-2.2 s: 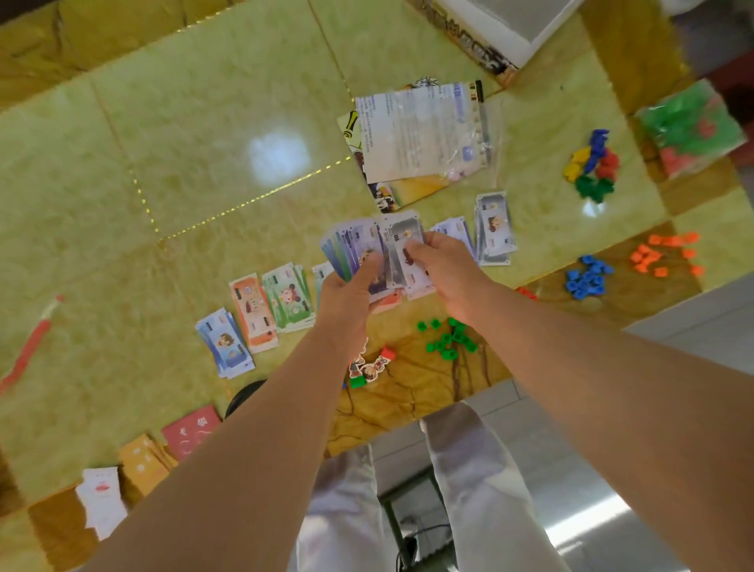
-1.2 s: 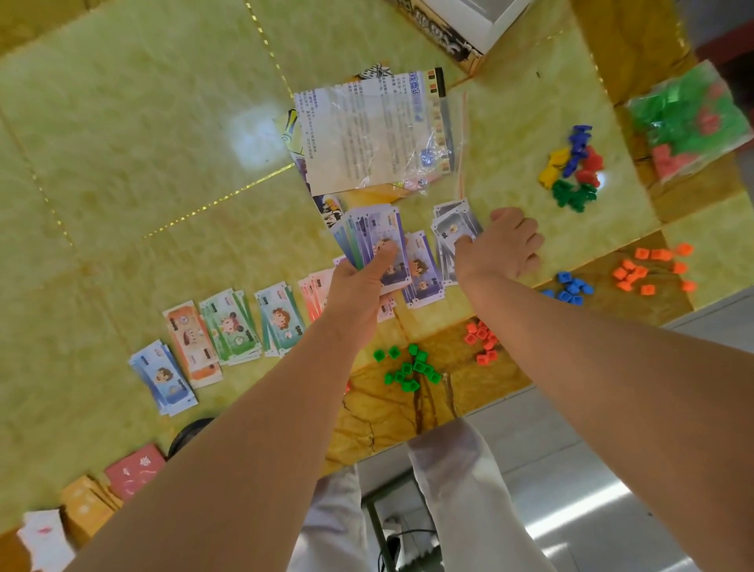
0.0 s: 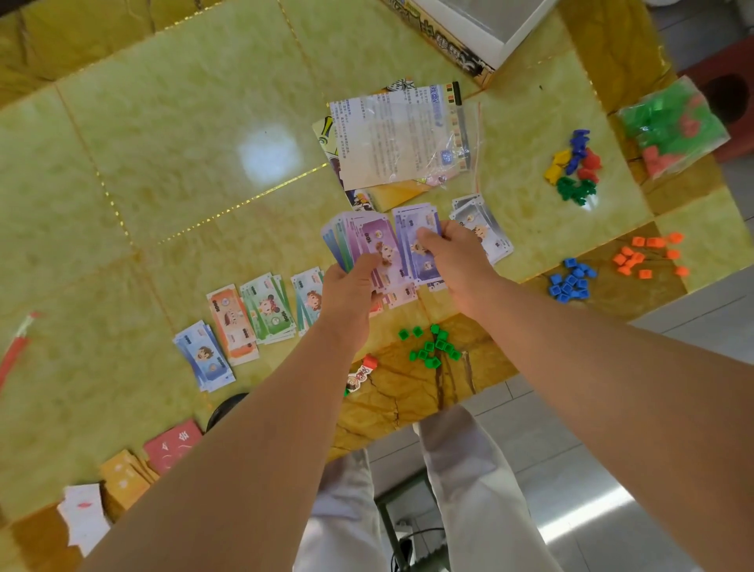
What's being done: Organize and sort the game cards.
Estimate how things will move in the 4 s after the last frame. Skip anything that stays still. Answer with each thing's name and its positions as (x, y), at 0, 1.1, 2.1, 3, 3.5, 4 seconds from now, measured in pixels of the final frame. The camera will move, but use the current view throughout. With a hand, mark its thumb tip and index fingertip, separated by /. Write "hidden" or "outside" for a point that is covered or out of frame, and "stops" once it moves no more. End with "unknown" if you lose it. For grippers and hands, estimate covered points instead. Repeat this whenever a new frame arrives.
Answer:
mixed stack of play money: (364, 248) (372, 248) (346, 265) (330, 266) (327, 273) (326, 273)
purple play money bills: (381, 251) (386, 248) (377, 279) (433, 261) (383, 267) (369, 266)
left hand: (384, 260)/(366, 263) (387, 261)/(378, 260) (377, 284)/(367, 280) (350, 268)/(349, 272) (348, 277)/(349, 277) (345, 280)/(349, 278)
right hand: (419, 230)/(416, 236) (441, 237)/(452, 222) (384, 264)/(378, 264) (441, 251)/(442, 241) (401, 257)/(412, 246) (392, 251)/(410, 240)

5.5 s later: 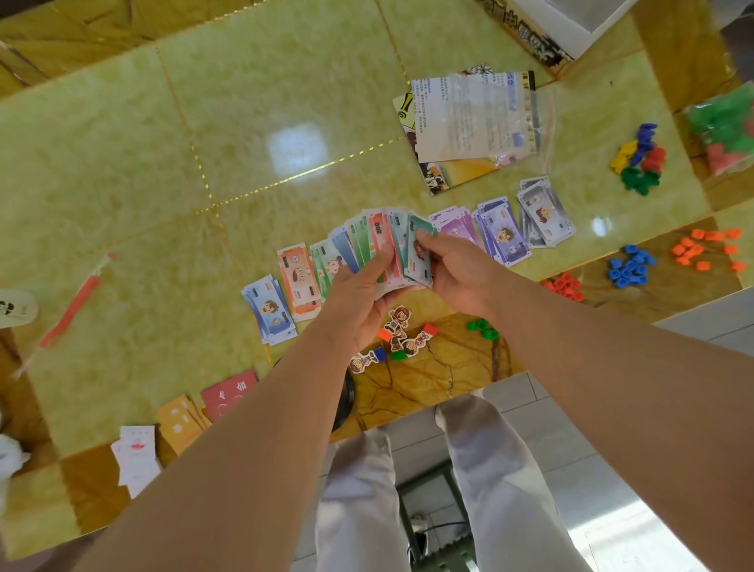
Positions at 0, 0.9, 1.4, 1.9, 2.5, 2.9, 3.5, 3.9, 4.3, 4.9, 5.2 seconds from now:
mixed stack of play money: (377, 244) (380, 233) (366, 241) (369, 243) (353, 253) (332, 253) (313, 267) (319, 265) (303, 262) (270, 287) (262, 288)
teal play money bills: (415, 249) (417, 240) (424, 251) (422, 256) (439, 260) (407, 258) (380, 265) (383, 258) stops
red play money bills: (382, 242) (386, 233) (382, 245) (384, 248) (369, 259) (347, 258) (329, 271) (337, 269) (350, 265) (391, 271) (344, 274)
left hand: (395, 250)/(402, 250) (397, 237)/(406, 239) (373, 253)/(386, 255) (370, 252)/(372, 259) (357, 259)/(358, 263) (333, 258)/(333, 261) (316, 274)/(320, 271) (329, 273)/(328, 269) (324, 276)/(327, 267) (277, 293)/(286, 289) (272, 296)/(282, 289)
right hand: (412, 235)/(397, 236) (416, 230)/(400, 230) (423, 239)/(419, 240) (422, 246)/(419, 237) (446, 242)/(440, 240) (404, 251)/(407, 243) (385, 258)/(400, 245) (337, 251)/(342, 263) (347, 249)/(344, 252) (394, 255)/(399, 247) (350, 273)/(341, 259)

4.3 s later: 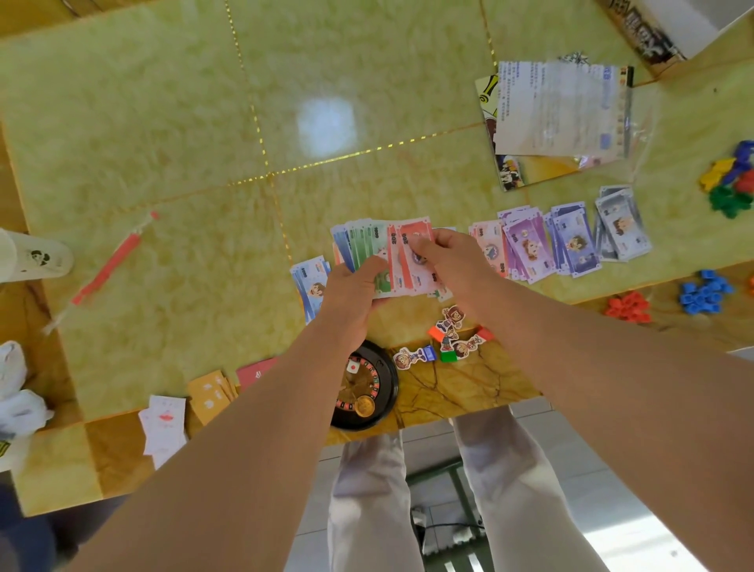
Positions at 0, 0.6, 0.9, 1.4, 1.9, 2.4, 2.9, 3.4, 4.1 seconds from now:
mixed stack of play money: (365, 248) (325, 270) (318, 270) (344, 255) (419, 249) (409, 248) (417, 247) (423, 246) (428, 244)
red play money bills: (412, 256) (450, 268) (402, 265) (427, 254) (493, 255) (509, 250) (533, 252) (490, 254) (489, 259)
green play money bills: hidden (336, 273) (330, 275) (355, 259) (430, 254) (419, 254) (427, 253) (434, 252) (440, 250)
left hand: (386, 265)/(389, 255) (334, 277)/(340, 274) (327, 280)/(338, 274) (352, 269)/(365, 262) (428, 263)/(438, 259) (418, 258)/(420, 258) (427, 252)/(424, 257) (435, 254)/(430, 257) (436, 254)/(440, 250)
right hand: (412, 239)/(406, 242) (458, 251)/(460, 242) (409, 264)/(401, 249) (435, 249)/(424, 243) (500, 250)/(512, 237) (515, 232)/(518, 230) (541, 234)/(541, 234) (495, 246)/(500, 236) (473, 230)/(477, 233)

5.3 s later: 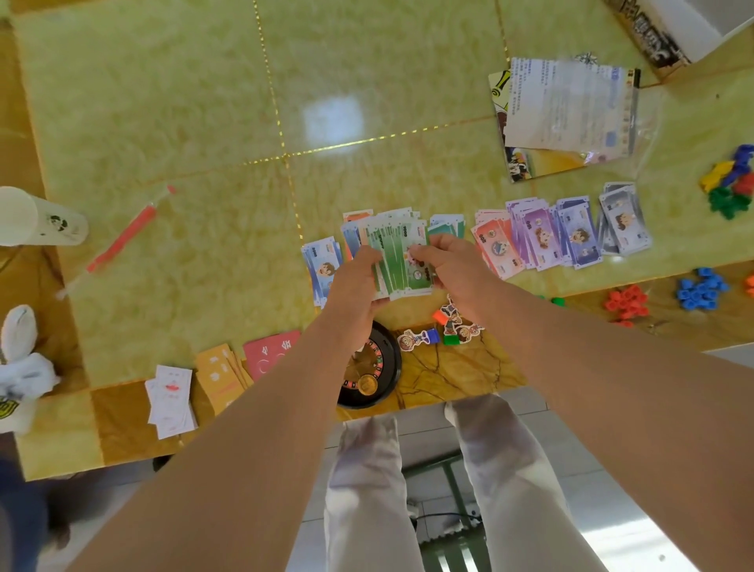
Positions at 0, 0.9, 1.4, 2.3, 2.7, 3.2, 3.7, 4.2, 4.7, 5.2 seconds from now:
mixed stack of play money: (372, 249) (347, 247) (352, 249) (344, 247) (330, 254) (317, 260) (306, 271) (329, 258) (331, 254) (340, 249)
green play money bills: (404, 255) (408, 249) (407, 251) (403, 246) (394, 249) (380, 261) (399, 277) (412, 246) (402, 244) (397, 222)
single teal play money bill: hidden hidden hidden (360, 253) (338, 259) (329, 263) (315, 276) (341, 265) (343, 258) (354, 256)
left hand: (385, 258)/(396, 252) (370, 256)/(365, 260) (379, 263)/(376, 260) (359, 261)/(363, 249) (361, 271)/(352, 262) (352, 271)/(343, 265) (324, 284)/(329, 278) (357, 274)/(350, 265) (358, 265)/(351, 257) (374, 264)/(363, 257)
right hand: (409, 251)/(411, 251) (410, 241)/(413, 241) (404, 246)/(412, 239) (407, 246)/(407, 236) (392, 251)/(393, 240) (380, 259)/(382, 244) (400, 280)/(404, 262) (411, 246)/(419, 231) (413, 242)/(430, 227) (358, 231)/(371, 236)

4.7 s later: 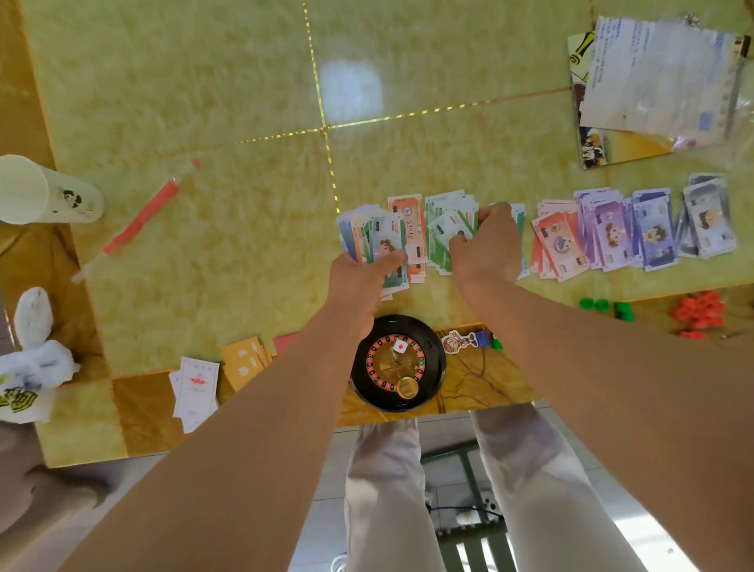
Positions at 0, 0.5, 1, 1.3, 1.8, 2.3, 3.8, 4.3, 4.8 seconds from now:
mixed stack of play money: (375, 244) (388, 241) (392, 253) (405, 255) (439, 252) (451, 239) (392, 235) (431, 239) (449, 236)
green play money bills: (451, 235) (456, 212) stops
single teal play money bill: (389, 250) (404, 249) (433, 278) (449, 275) (506, 250) (507, 224) stops
single green play money bill: hidden hidden (408, 259) (424, 258) (462, 262) (474, 251) (455, 238) (453, 234) (452, 230)
orange play money bills: hidden hidden hidden hidden (433, 246) (444, 235) (402, 239) (445, 245) (485, 250)
left hand: (406, 259)/(395, 248) (427, 260)/(412, 249) (414, 272)/(415, 263) (442, 273)/(433, 267) (466, 260)/(451, 260) (479, 253)/(469, 251) (411, 249)/(412, 241) (445, 253)/(453, 244) (463, 253)/(472, 258)
right hand: (465, 233)/(485, 217) (411, 221)/(423, 227) (442, 259)/(455, 267) (454, 257)/(455, 248) (513, 232)/(513, 232) (485, 238)/(490, 236) (467, 230)/(476, 225) (458, 237)/(461, 238) (499, 248)/(497, 245)

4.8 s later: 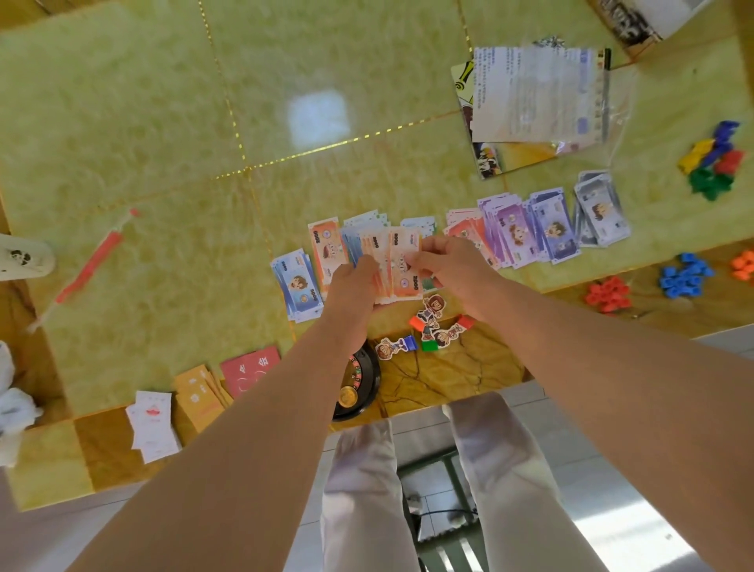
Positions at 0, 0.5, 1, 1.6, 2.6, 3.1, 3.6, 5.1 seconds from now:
mixed stack of play money: (360, 252) (394, 245) (425, 250) (416, 249) (376, 249) (290, 267) (305, 250) (236, 285)
orange play money bills: (395, 262) (435, 256) (473, 250) (507, 252) (443, 246) (341, 258) (354, 249) (341, 248)
left hand: (376, 266)/(384, 270) (422, 260)/(432, 272) (426, 255)/(434, 257) (412, 250)/(418, 254) (376, 255)/(382, 256) (303, 271)/(305, 268) (326, 256)/(330, 254) (252, 285)/(261, 285)
right hand: (407, 258)/(405, 256) (448, 255)/(442, 252) (480, 250)/(472, 245) (517, 252)/(498, 246) (453, 251)/(441, 234) (347, 266)/(345, 246) (358, 250)/(358, 241) (352, 243)/(352, 238)

